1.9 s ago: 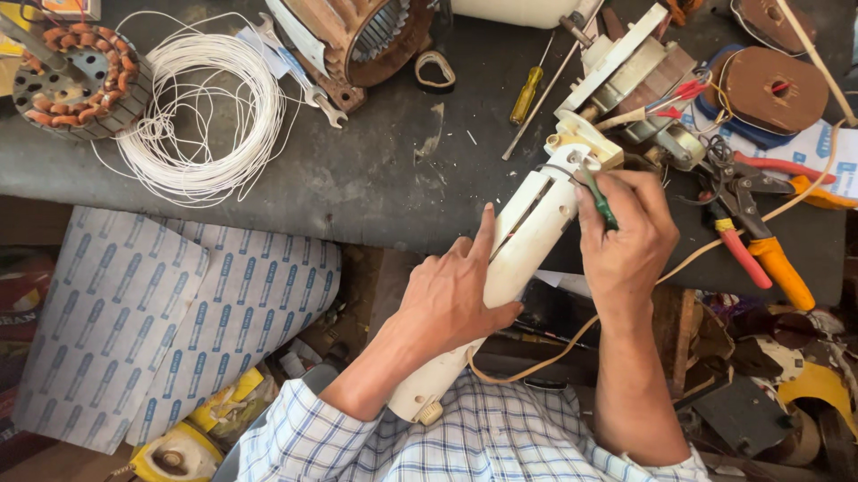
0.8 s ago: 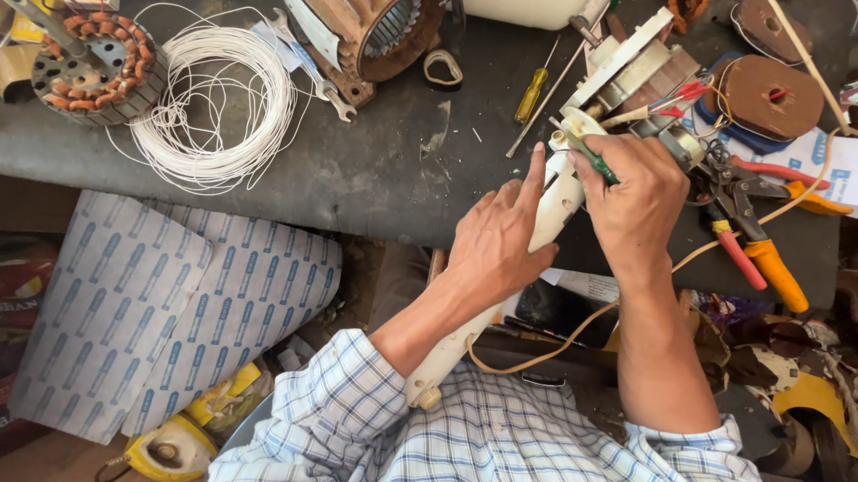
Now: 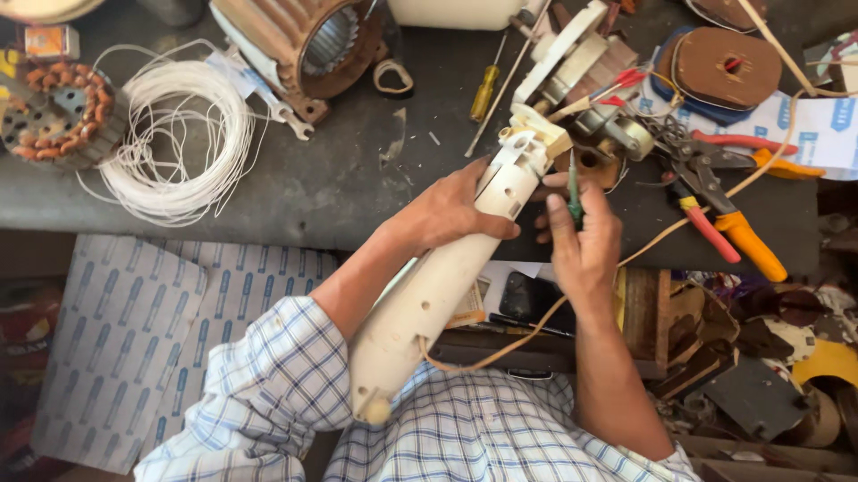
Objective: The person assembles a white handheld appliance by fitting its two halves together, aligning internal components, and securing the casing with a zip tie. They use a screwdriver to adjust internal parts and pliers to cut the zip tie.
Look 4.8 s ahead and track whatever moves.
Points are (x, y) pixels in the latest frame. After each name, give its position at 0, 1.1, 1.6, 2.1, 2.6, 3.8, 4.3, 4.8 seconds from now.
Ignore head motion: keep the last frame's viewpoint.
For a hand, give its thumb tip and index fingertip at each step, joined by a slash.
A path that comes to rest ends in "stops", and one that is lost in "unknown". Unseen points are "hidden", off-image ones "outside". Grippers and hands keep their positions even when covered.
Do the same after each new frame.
white fan column with motor head and cord: (491, 212) (517, 217) (516, 213) (514, 217) (506, 223) (501, 231) (462, 220) (460, 215)
small green screwdriver: (574, 191) (584, 191) (577, 182) (571, 185) (568, 185) (568, 188) (544, 172) (537, 184)
left hand: (510, 235)/(495, 171) (531, 265)/(475, 160) (537, 264)/(471, 163) (532, 264)/(471, 168) (530, 258)/(470, 184) (513, 290)/(467, 187) (452, 251)/(477, 185) (434, 249)/(476, 204)
right hand: (553, 191)/(549, 180) (549, 207)/(562, 188) (551, 197)/(557, 167) (543, 199)/(558, 158) (545, 197)/(545, 170) (544, 208)/(575, 151) (532, 176)/(553, 115) (513, 185)/(514, 155)

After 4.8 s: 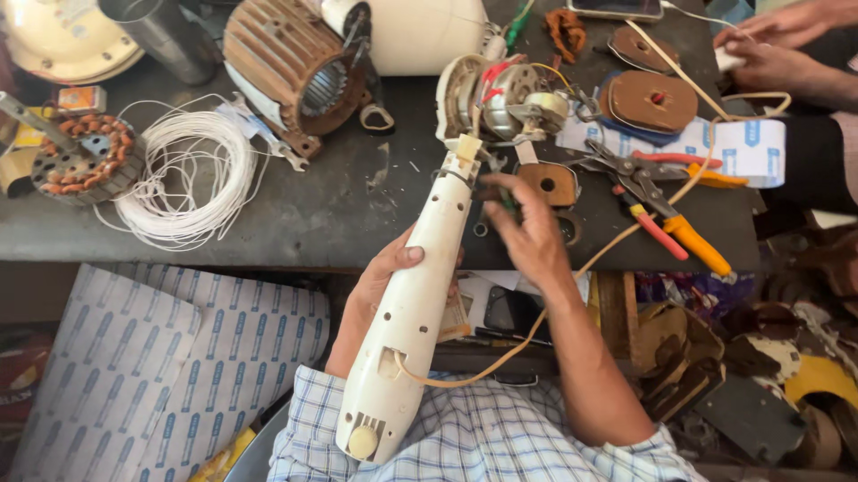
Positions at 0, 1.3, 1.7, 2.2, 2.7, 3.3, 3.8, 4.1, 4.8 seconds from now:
white fan column with motor head and cord: (441, 224) (436, 242) (437, 245) (437, 244) (439, 246) (438, 242) (434, 241) (441, 235) (447, 232)
small green screwdriver: (507, 198) (496, 208) (498, 211) (493, 212) (495, 215) (492, 214) (485, 213) (498, 206) (495, 197)
left hand: (419, 250)/(455, 217) (444, 296)/(438, 231) (430, 293)/(440, 243) (423, 271)/(443, 257) (432, 280)/(434, 238) (428, 277)/(439, 240) (427, 275)/(437, 241) (428, 271)/(443, 247) (433, 265)/(451, 257)
right hand: (487, 201)/(485, 175) (474, 217)/(488, 197) (468, 224)/(479, 191) (464, 228)/(474, 198) (466, 225)/(482, 205) (471, 221)/(484, 201) (470, 215)/(480, 202) (477, 211)/(489, 199) (479, 216)/(489, 201)

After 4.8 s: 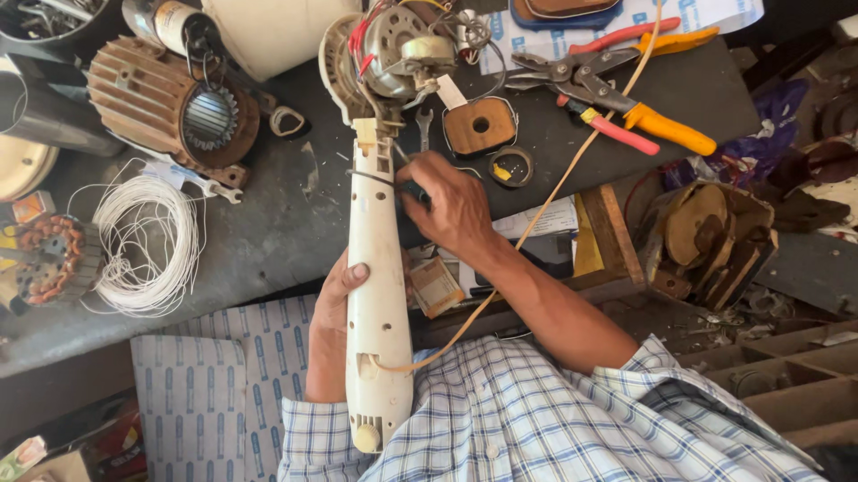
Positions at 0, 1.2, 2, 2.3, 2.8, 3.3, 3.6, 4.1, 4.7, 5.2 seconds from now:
white fan column with motor head and cord: (374, 225) (371, 238) (382, 231) (381, 231) (374, 236) (374, 239) (375, 237) (373, 238) (376, 239) (392, 242)
small green screwdriver: (410, 171) (333, 173) (391, 181) (393, 180) (397, 184) (393, 178) (398, 188) (399, 203) (426, 217) (448, 227)
left hand: (363, 267)/(394, 245) (377, 273)/(386, 217) (377, 275)/(391, 218) (376, 275)/(391, 218) (377, 274)/(390, 215) (373, 276)/(373, 205) (374, 273)/(366, 202) (373, 270)/(378, 208) (382, 273)/(377, 210) (411, 281)/(357, 206)
right hand: (403, 197)/(404, 178) (360, 198)/(347, 191) (382, 209)/(364, 182) (384, 207)/(369, 182) (387, 208)/(352, 201) (410, 209)/(356, 198) (414, 222)/(348, 203) (417, 233)/(354, 216) (405, 237)/(391, 215) (412, 236)/(425, 203)

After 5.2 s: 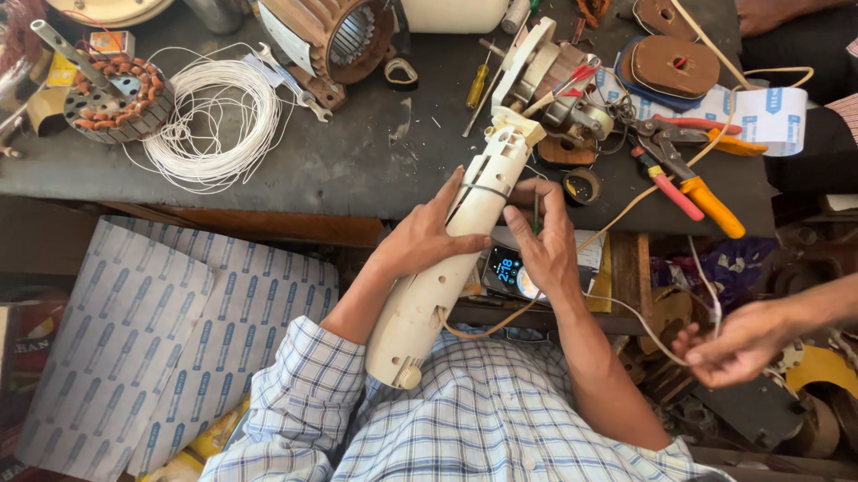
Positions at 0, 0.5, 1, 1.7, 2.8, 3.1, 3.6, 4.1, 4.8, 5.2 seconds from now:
white fan column with motor head and cord: (479, 208) (481, 211) (477, 216) (483, 212) (488, 212) (485, 194) (518, 214) (539, 242) (533, 258) (529, 256)
small green screwdriver: (538, 214) (553, 205) (470, 149) (474, 155) (485, 158) (525, 133) (574, 185) (570, 273) (563, 288) (562, 288)
left hand: (487, 246)/(454, 166) (485, 252)/(450, 160) (480, 251)/(446, 160) (475, 279)/(436, 187) (413, 329)/(417, 286) (415, 333)/(385, 240) (439, 356)/(406, 257) (446, 358)/(422, 285) (459, 354)/(426, 272) (500, 285)/(463, 233)
right hand: (506, 208)/(522, 187) (513, 216)/(549, 159) (512, 198)/(467, 164) (525, 207)/(466, 171) (527, 206)/(474, 169) (516, 183)/(492, 145) (537, 208)/(535, 182) (578, 256)/(586, 224) (558, 241)/(564, 209) (558, 253)/(559, 208)

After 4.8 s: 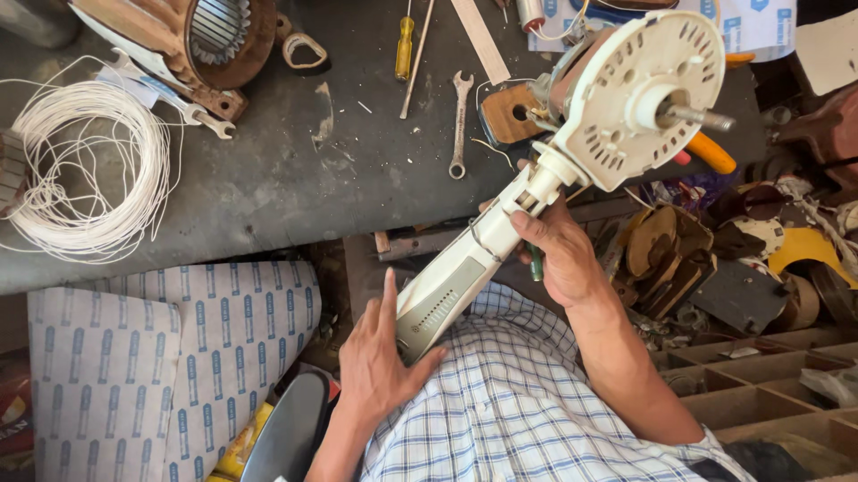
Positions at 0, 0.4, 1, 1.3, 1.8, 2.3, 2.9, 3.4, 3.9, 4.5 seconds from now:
white fan column with motor head and cord: (499, 230) (493, 232) (466, 223) (466, 230) (460, 233) (458, 231) (458, 233) (455, 235) (458, 233) (460, 222)
small green screwdriver: (536, 261) (535, 261) (527, 246) (525, 247) (528, 249) (507, 228) (492, 231) (501, 262) (512, 255) (501, 229)
left hand: (441, 347)/(385, 270) (466, 275)/(414, 220) (476, 266)/(438, 227) (477, 270)/(436, 224) (462, 264)/(449, 224) (457, 269)/(452, 221) (459, 269)/(449, 218) (457, 265)/(447, 218) (463, 274)/(447, 215) (440, 258)/(448, 217)
right hand: (521, 213)/(523, 164) (523, 227)/(518, 164) (494, 217)/(471, 162) (492, 225)/(466, 165) (490, 224)/(465, 168) (539, 258)/(516, 226) (509, 263)/(502, 231) (501, 298)/(486, 243) (477, 257)/(496, 204) (468, 227)/(485, 195)

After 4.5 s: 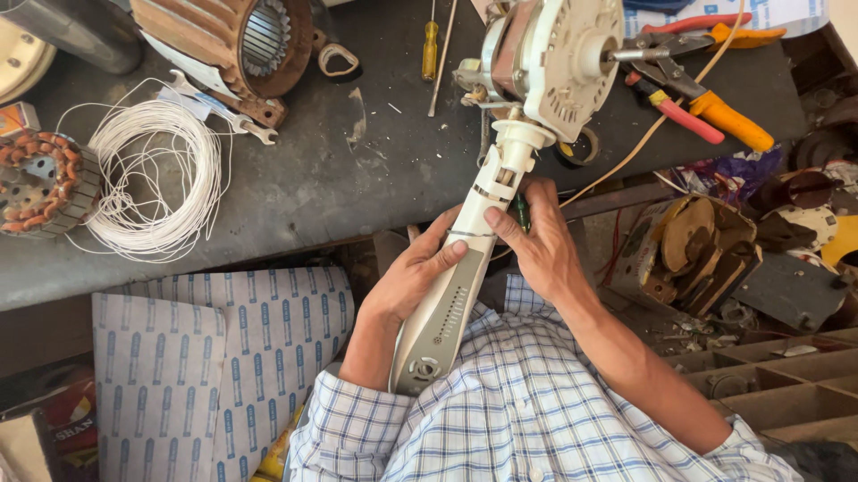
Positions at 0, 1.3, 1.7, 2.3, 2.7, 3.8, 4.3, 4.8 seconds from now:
small green screwdriver: (523, 212) (517, 199) (519, 203) (523, 210) (525, 216) (514, 193) (548, 175) (512, 217)
left hand: (466, 240)/(471, 205) (473, 256)/(460, 190) (475, 260)/(462, 192) (479, 246)/(466, 187) (481, 246)/(467, 187) (488, 238)/(473, 183) (487, 234)/(471, 179) (481, 234)/(470, 182)
right hand: (490, 210)/(505, 182) (502, 192)/(496, 171) (505, 198)/(497, 174) (502, 199)/(496, 177) (539, 242)/(523, 206) (542, 225)/(526, 193) (560, 214)/(546, 197) (510, 221)/(506, 189)

